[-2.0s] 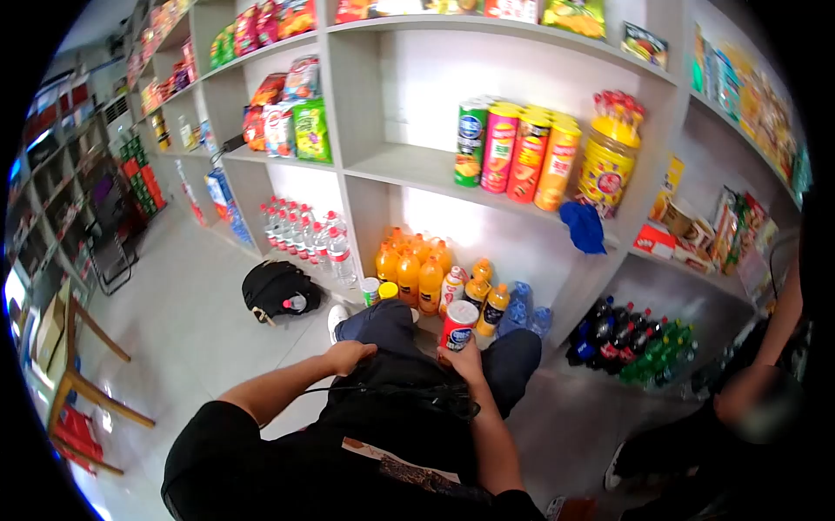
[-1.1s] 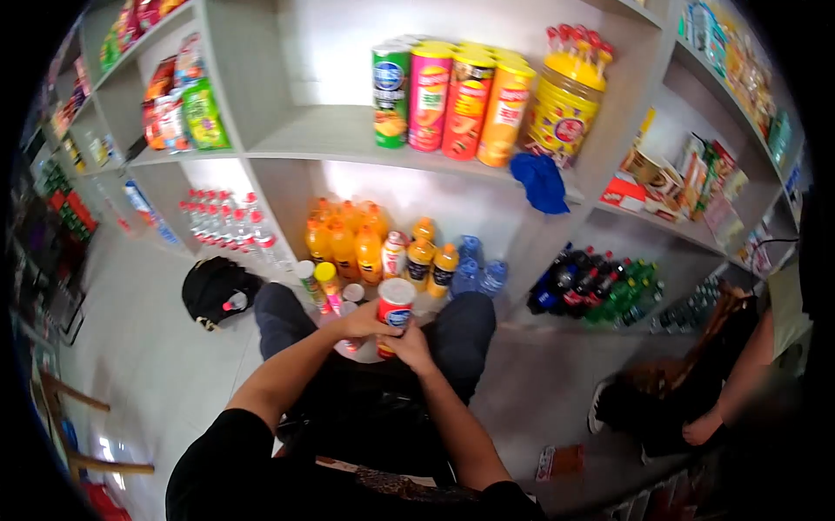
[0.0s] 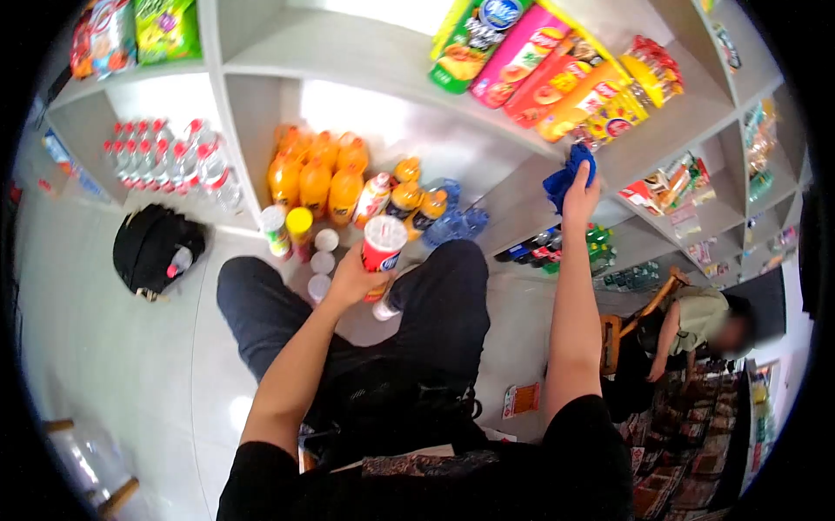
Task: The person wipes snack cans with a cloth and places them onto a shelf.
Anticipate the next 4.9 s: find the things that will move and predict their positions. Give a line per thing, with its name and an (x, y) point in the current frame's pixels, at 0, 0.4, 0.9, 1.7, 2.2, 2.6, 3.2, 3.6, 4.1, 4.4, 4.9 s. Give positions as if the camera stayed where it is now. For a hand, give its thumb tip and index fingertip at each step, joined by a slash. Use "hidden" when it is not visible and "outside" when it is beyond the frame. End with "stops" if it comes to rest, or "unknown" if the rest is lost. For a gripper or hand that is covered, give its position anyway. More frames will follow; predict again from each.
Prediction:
red chip can with white lid: (381, 254) (372, 283) (403, 282) (411, 286) (391, 278) (394, 290) (397, 254) (388, 227) (409, 254) (405, 213) (406, 268)
blue cloth: (569, 177) (363, 256) (415, 246) (410, 252) (417, 245) (410, 242) (434, 226) (406, 234) (445, 236) (416, 246) (440, 220)
left hand: (393, 273)/(378, 245) (392, 294)/(381, 266) (405, 304)/(403, 269) (409, 308)/(407, 269) (405, 289)/(399, 253) (412, 291)/(403, 258) (410, 286)/(396, 258) (399, 273)/(386, 246) (411, 281)/(403, 253) (397, 282)/(384, 252) (413, 287)/(407, 256)
right hand: (577, 162)/(576, 167) (372, 260)/(386, 240) (424, 250)/(424, 251) (425, 242)/(419, 243) (430, 244)/(420, 239) (399, 254)/(421, 234) (413, 245)/(432, 231) (391, 267)/(405, 247) (444, 232)/(428, 229) (385, 272)/(403, 254) (429, 228)/(442, 216)

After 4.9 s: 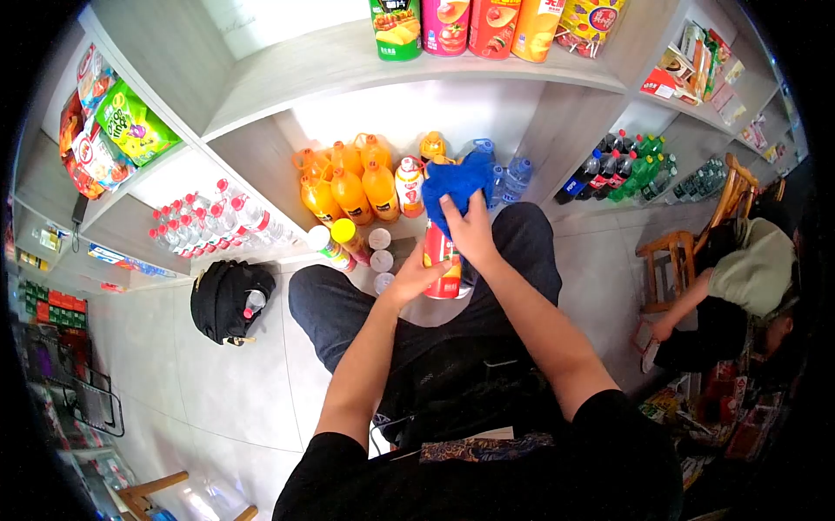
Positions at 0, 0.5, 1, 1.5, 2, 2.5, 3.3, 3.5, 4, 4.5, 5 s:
red chip can with white lid: (441, 245) (437, 245) (445, 241) (449, 237) (450, 252) (453, 270) (432, 258) (428, 255) (386, 260) (372, 287) (381, 242)
blue cloth: (457, 186) (472, 184) (484, 185) (467, 179) (441, 196) (462, 200) (392, 222) (397, 214) (365, 229) (349, 245) (408, 244)
left hand: (450, 263)/(441, 233) (408, 262)/(451, 268) (428, 263)/(458, 262) (460, 271)/(434, 239) (460, 278)/(437, 247) (448, 257)/(457, 260) (400, 242)/(413, 236) (405, 235)/(402, 225) (370, 244)/(365, 241) (348, 275)/(335, 268) (389, 252)/(378, 254)
right hand: (444, 199)/(455, 181) (465, 190)/(445, 190) (466, 184)/(462, 182) (450, 192)/(458, 180) (437, 219)/(443, 199) (455, 220)/(462, 204) (398, 275)/(404, 233) (399, 226)/(401, 188) (379, 246)/(381, 219) (359, 256)/(356, 240) (406, 260)/(401, 251)

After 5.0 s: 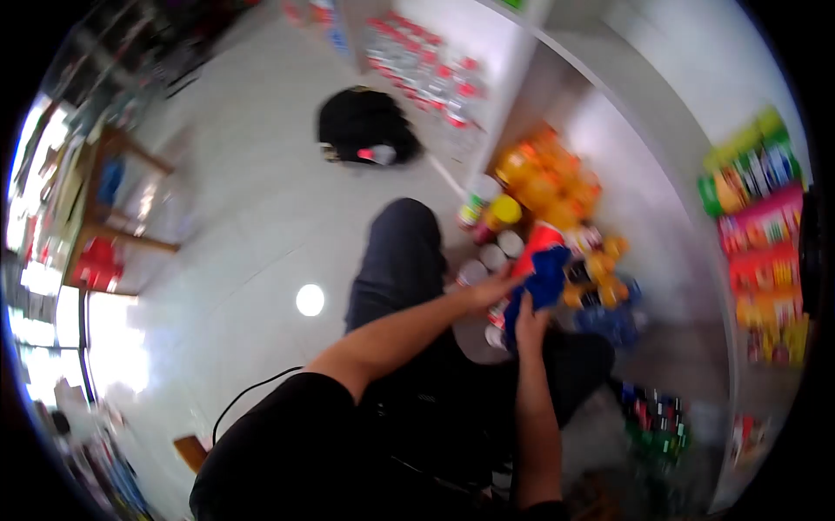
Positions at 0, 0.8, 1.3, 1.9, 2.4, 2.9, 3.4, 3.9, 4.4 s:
red chip can with white lid: (528, 260) (534, 275) (544, 284) (531, 262) (493, 247) stops
blue cloth: (539, 287) (552, 279) (568, 293) (540, 287) (518, 281) (528, 282) (534, 284) (530, 286) (521, 294)
left hand: (528, 276)/(513, 261) (530, 275)/(527, 260) (528, 306)/(541, 271) (519, 255)/(522, 248) (494, 217)/(499, 224) (467, 207)/(488, 220) (463, 207)/(483, 218) (466, 208)/(484, 218) (470, 205)/(489, 217)
right hand: (524, 293)/(528, 282) (533, 284)/(540, 272) (564, 283)/(568, 278) (511, 283)/(519, 273) (500, 290)/(502, 278) (504, 292)/(508, 279) (521, 284)/(518, 275) (515, 290)/(514, 280) (506, 300)/(504, 284)

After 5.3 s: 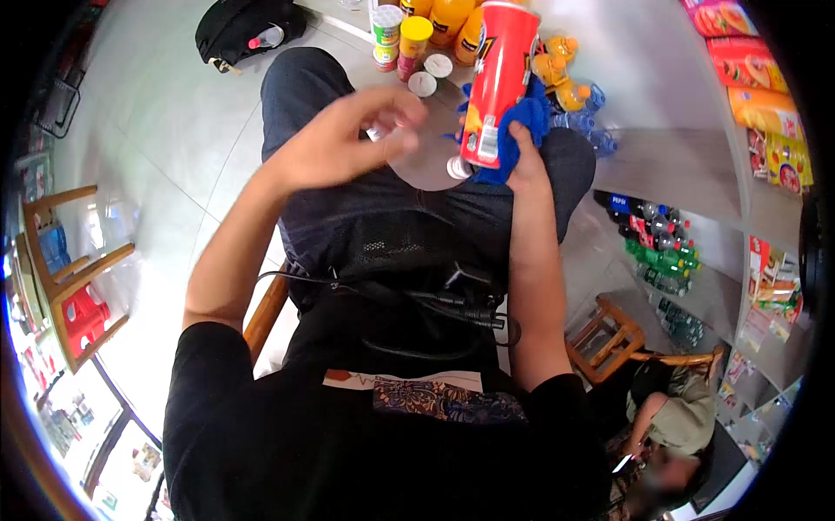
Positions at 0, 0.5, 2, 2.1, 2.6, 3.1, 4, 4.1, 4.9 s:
red chip can with white lid: (498, 85) (496, 87) (488, 93) (490, 94) (489, 95) (486, 95) (487, 85) (489, 77) (432, 80)
blue cloth: (519, 130) (518, 122) (512, 122) (513, 122) (512, 120) (511, 119) (515, 113) (517, 114) (483, 112)
left hand: (410, 147)/(421, 117) (446, 277)/(491, 278) (457, 305)/(506, 293) (456, 301)/(506, 294) (458, 299)/(515, 293) (461, 301)/(516, 284) (457, 292)/(512, 290) (456, 285)/(513, 283) (443, 52)/(445, 57)
right hand: (510, 119)/(478, 106) (507, 110)/(483, 99) (503, 109)/(485, 100) (506, 109)/(486, 100) (505, 109)/(485, 98) (502, 109)/(484, 97) (499, 107)/(484, 98) (503, 107)/(485, 101) (456, 123)/(460, 103)

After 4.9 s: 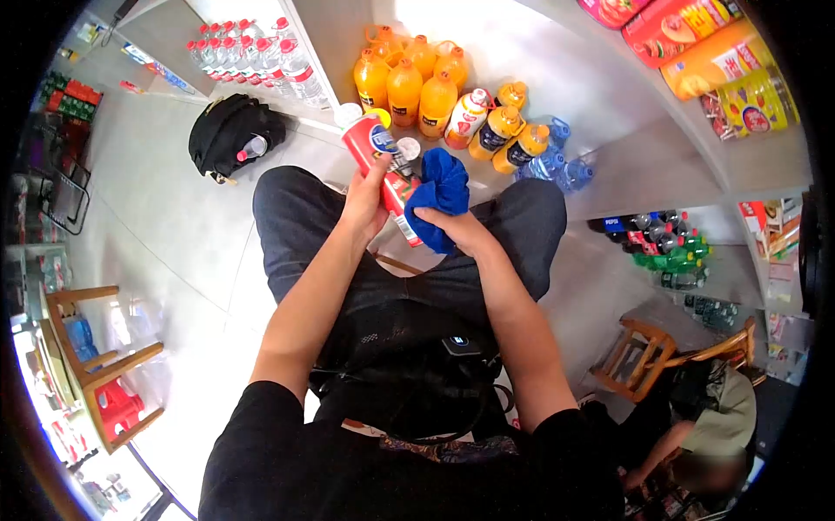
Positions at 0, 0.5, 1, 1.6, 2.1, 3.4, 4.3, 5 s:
red chip can with white lid: (386, 178) (378, 184) (368, 180) (365, 175) (415, 193) (452, 183) (364, 178) (380, 182)
blue cloth: (440, 193) (433, 195) (431, 195) (440, 192) (450, 190) (486, 185) (445, 189) (729, 189)
left hand: (387, 153)/(394, 153) (361, 158)/(379, 165) (344, 157)/(368, 159) (340, 151)/(367, 153) (423, 188)/(420, 161) (425, 186)/(424, 183) (310, 149)/(341, 137) (344, 145)/(352, 136)
right hand: (416, 212)/(420, 189) (402, 222)/(419, 172) (405, 216)/(426, 162) (417, 207)/(423, 174) (426, 205)/(425, 190) (453, 183)/(453, 173) (423, 205)/(438, 166) (735, 211)/(742, 179)

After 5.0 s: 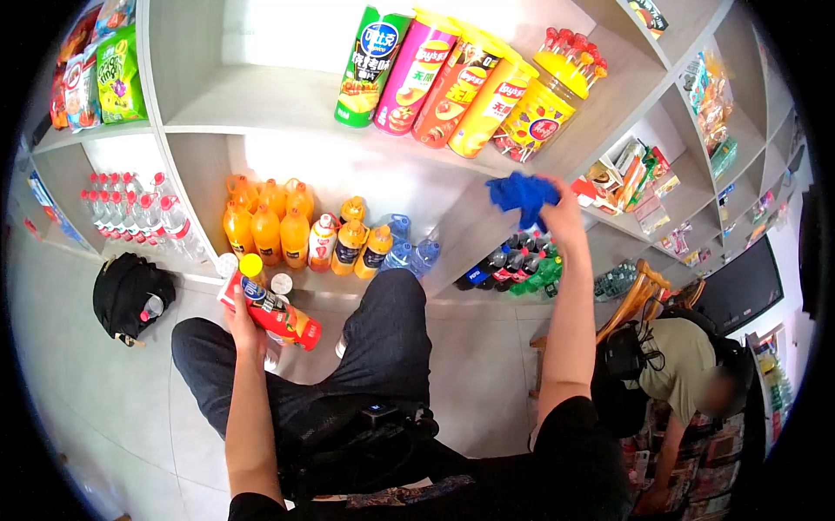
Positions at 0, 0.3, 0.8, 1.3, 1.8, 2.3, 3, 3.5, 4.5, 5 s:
red chip can with white lid: (270, 311) (277, 316) (273, 304) (297, 306) (299, 306) (308, 308) (314, 307) (314, 313) (306, 307) (311, 300)
blue cloth: (522, 197) (503, 154) (503, 164) stops
left hand: (236, 288)/(239, 280) (245, 288)/(246, 278) (279, 296)/(263, 279) (310, 321)/(290, 292) (312, 322)/(291, 290) (315, 325)/(293, 286) (312, 334)/(300, 288) (320, 338)/(307, 290) (316, 327)/(293, 291) (316, 327)/(294, 290)
right hand: (539, 207)/(536, 181) (512, 169)/(521, 144) (500, 204)/(504, 195) (300, 322)/(298, 276) (301, 327)/(300, 277) (304, 328)/(312, 278) (302, 328)/(320, 288) (302, 331)/(322, 295) (305, 327)/(307, 281) (313, 319)/(315, 275)

